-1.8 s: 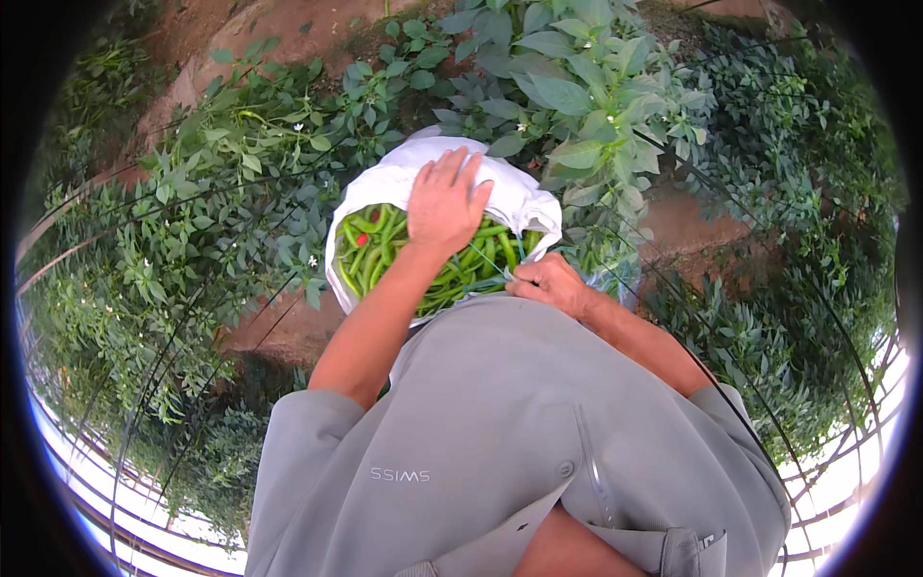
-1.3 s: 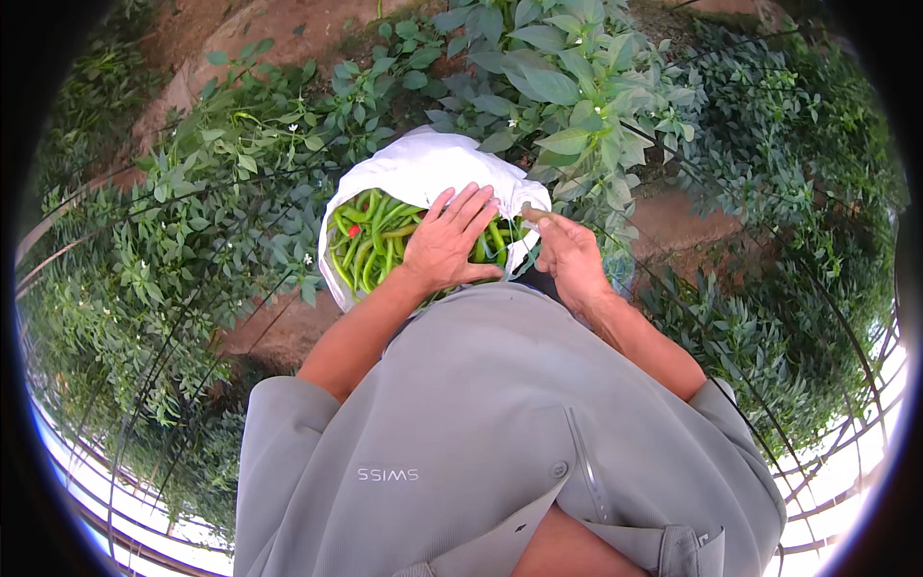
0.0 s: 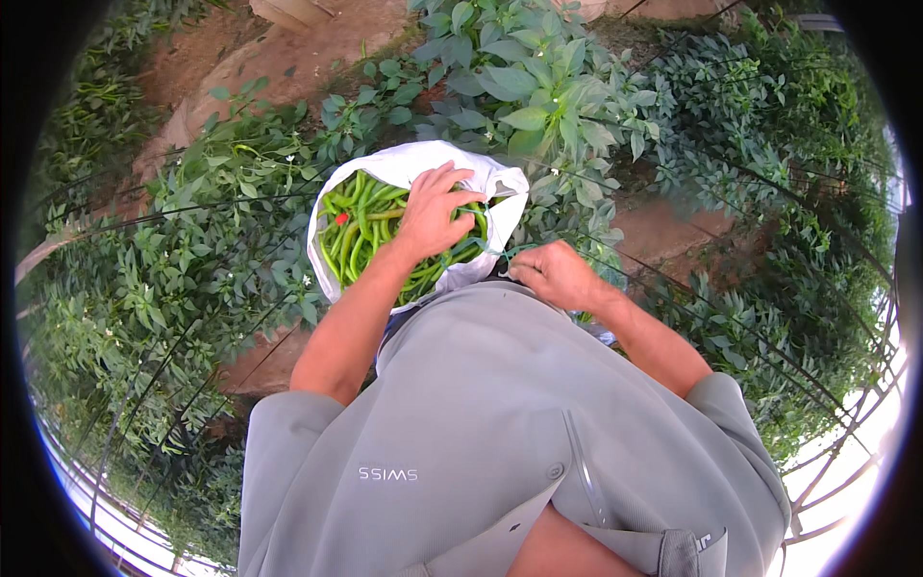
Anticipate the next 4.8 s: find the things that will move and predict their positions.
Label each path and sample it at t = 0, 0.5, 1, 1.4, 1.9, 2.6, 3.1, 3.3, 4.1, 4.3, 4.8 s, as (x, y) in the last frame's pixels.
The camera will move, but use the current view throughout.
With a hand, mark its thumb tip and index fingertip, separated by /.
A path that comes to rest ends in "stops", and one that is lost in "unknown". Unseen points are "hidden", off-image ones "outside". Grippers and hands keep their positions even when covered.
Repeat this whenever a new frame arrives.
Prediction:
blue-green twine: (496, 254) (486, 207) (465, 206) (478, 214) (492, 199) (496, 189) (482, 180) (481, 180) (489, 190) stops
left hand: (467, 217)/(480, 200) (471, 209)/(472, 203) (466, 233)/(465, 230) (490, 242)/(488, 235) (478, 200)/(477, 197) (469, 202)/(466, 196) (468, 196)/(462, 197) (470, 198)/(463, 198) stops
right hand: (516, 272)/(526, 278) (531, 209)/(520, 188) (487, 234)/(483, 217) (489, 231)/(489, 219) (491, 218)/(484, 214) (493, 198)/(487, 201) (491, 193)/(491, 192) (488, 199)/(487, 198) (483, 207)/(489, 205) (480, 212)/(487, 207) (474, 206)/(483, 201)

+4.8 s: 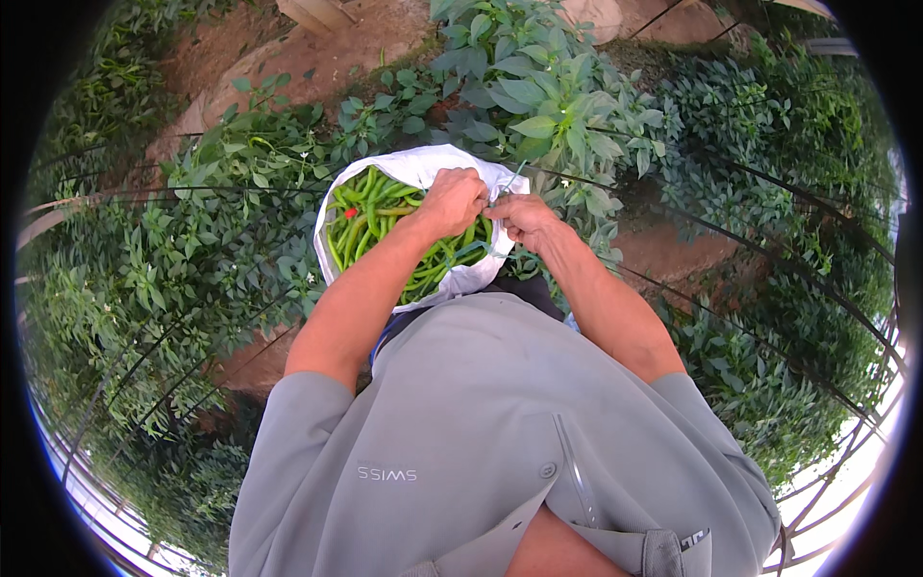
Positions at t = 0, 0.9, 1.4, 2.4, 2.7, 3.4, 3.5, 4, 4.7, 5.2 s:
white sack of green peppers: (415, 225) (416, 224) (417, 225) (418, 226) (418, 232) (396, 263) (395, 266) (398, 274) (412, 270) (413, 268)
blue-green twine: (499, 196) (497, 196) (500, 198) (480, 243) (470, 257) (431, 275) (429, 272) (422, 291) stops
left hand: (481, 204)/(477, 203) (482, 205)/(480, 200) (485, 209)/(485, 206) (447, 228)/(444, 216) (335, 185)/(323, 177) (360, 237)/(356, 231) (363, 254)/(361, 245) (357, 266)/(356, 253) (368, 247)/(379, 260) (378, 248)/(362, 269)
right hand: (481, 213)/(491, 209) (488, 213)/(490, 210) (499, 209)/(499, 206) (492, 247)/(505, 232) (492, 256)/(492, 253) (426, 239)/(436, 236) (416, 235)/(423, 232) (398, 257)/(400, 233) (415, 235)/(424, 242) (422, 265)/(420, 253)

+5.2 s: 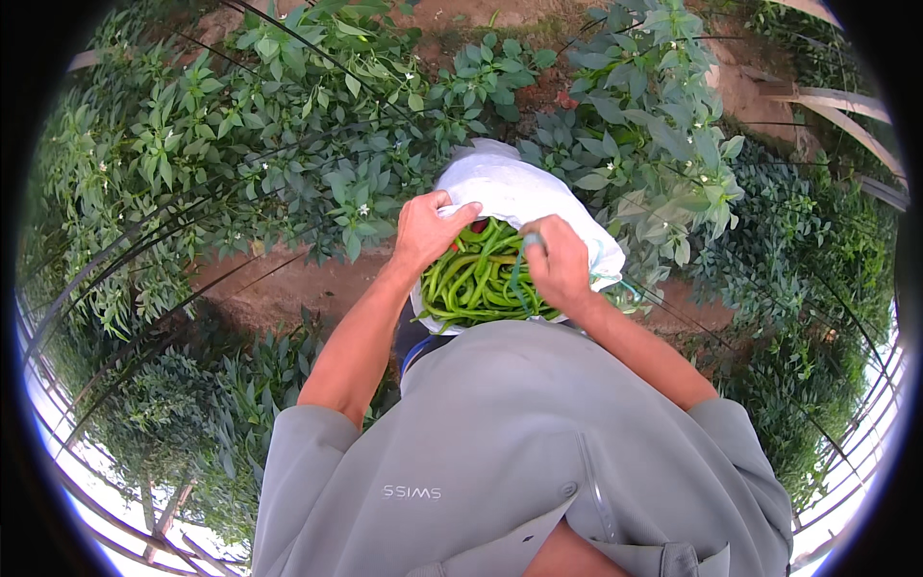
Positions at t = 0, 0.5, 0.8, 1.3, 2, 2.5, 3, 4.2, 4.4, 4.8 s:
blue-green twine: (518, 274) (539, 248) (539, 248) (539, 248) (510, 298) (536, 268) (538, 255) (508, 258) (504, 260) (502, 263)
left hand: (474, 209)/(444, 224) (458, 199)/(444, 202) (460, 197)/(442, 201) (467, 240)/(444, 248) (482, 249)/(462, 251) (472, 236)/(458, 225) (462, 242)/(455, 236) (447, 242)/(444, 239) stops
right hand: (523, 246)/(524, 234) (448, 286)/(440, 237) (448, 266)/(441, 227) (453, 273)/(457, 245) (511, 267)/(492, 252) (566, 274)/(567, 259) (591, 167)/(584, 166) (506, 212)/(503, 211) (496, 209)/(493, 206) (482, 209)/(482, 204)

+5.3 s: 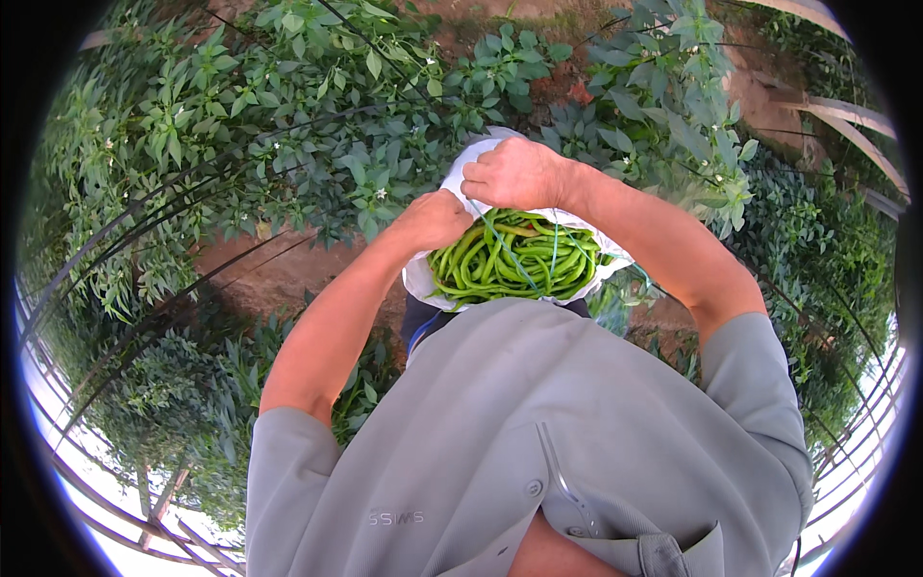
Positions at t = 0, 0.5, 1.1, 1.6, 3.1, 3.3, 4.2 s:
white sack of green peppers: (511, 234) (513, 234) (514, 231) (518, 227) (525, 221) stops
blue-green twine: (513, 251) (511, 255) (507, 252) (508, 249) (557, 236) (557, 235) (509, 248)
left hand: (462, 220)/(454, 227) (457, 223)/(450, 224) (464, 222)/(459, 212) (462, 216)/(463, 204) (471, 201)/(475, 206) (472, 202)/(475, 206) (479, 259)/(471, 263)
right hand: (491, 193)/(485, 186) (482, 189)/(479, 182) (452, 187)/(459, 179) (456, 187)/(462, 182) (477, 209)/(477, 215) (479, 207)/(482, 215) (514, 194)/(522, 200)

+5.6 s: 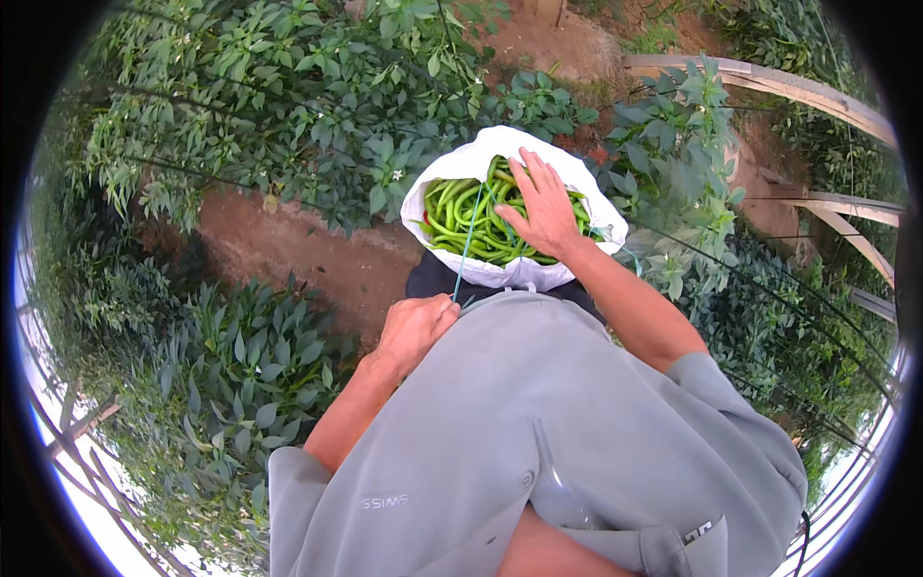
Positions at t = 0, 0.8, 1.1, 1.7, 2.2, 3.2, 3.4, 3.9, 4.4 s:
blue-green twine: (470, 238) (529, 220) (533, 220) stops
handful of green peppers: hidden hidden hidden hidden hidden (475, 247) (469, 249) (443, 273) (385, 330)
left hand: (455, 310)/(439, 321) (491, 254)/(491, 246) (486, 253)/(489, 244) (519, 253)/(502, 249) (456, 272)/(450, 267) (477, 267)/(481, 262) (477, 269)/(479, 263) (418, 289)/(420, 278) (381, 345)/(376, 330)
right hand: (498, 211)/(508, 164) (577, 211)/(576, 221) (577, 224)/(575, 234) (570, 233)/(571, 244) (580, 233)/(577, 243) (573, 237)/(570, 247) stops

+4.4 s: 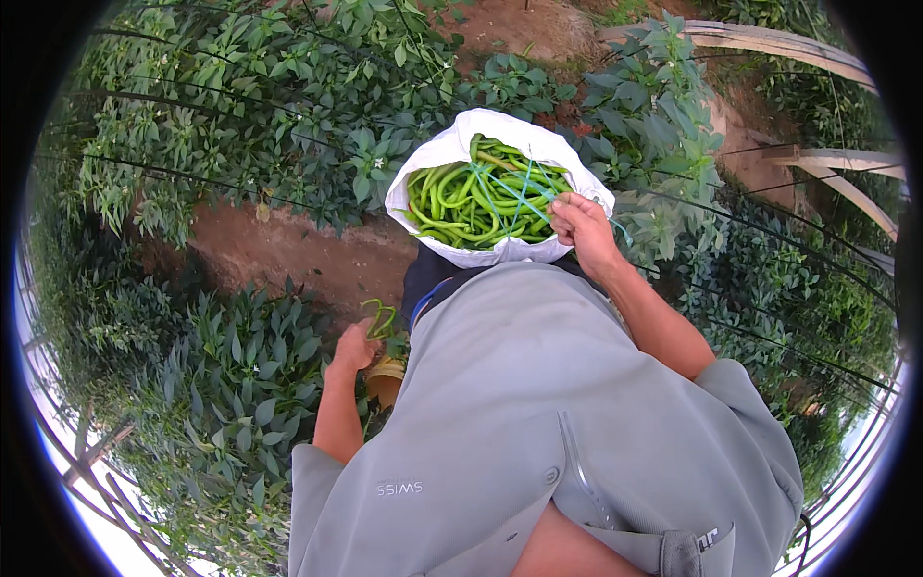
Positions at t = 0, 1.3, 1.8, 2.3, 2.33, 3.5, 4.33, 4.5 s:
pair of curved green peppers: hidden hidden hidden (423, 173) (422, 173) (409, 172) (396, 186) (389, 195)
left hand: (376, 334)/(370, 319) (438, 212)/(430, 213) (438, 199)/(430, 204) (427, 187)/(418, 197) (427, 188)/(421, 199) (414, 184)/(407, 178) (390, 196)/(379, 190) (382, 204)/(371, 198)

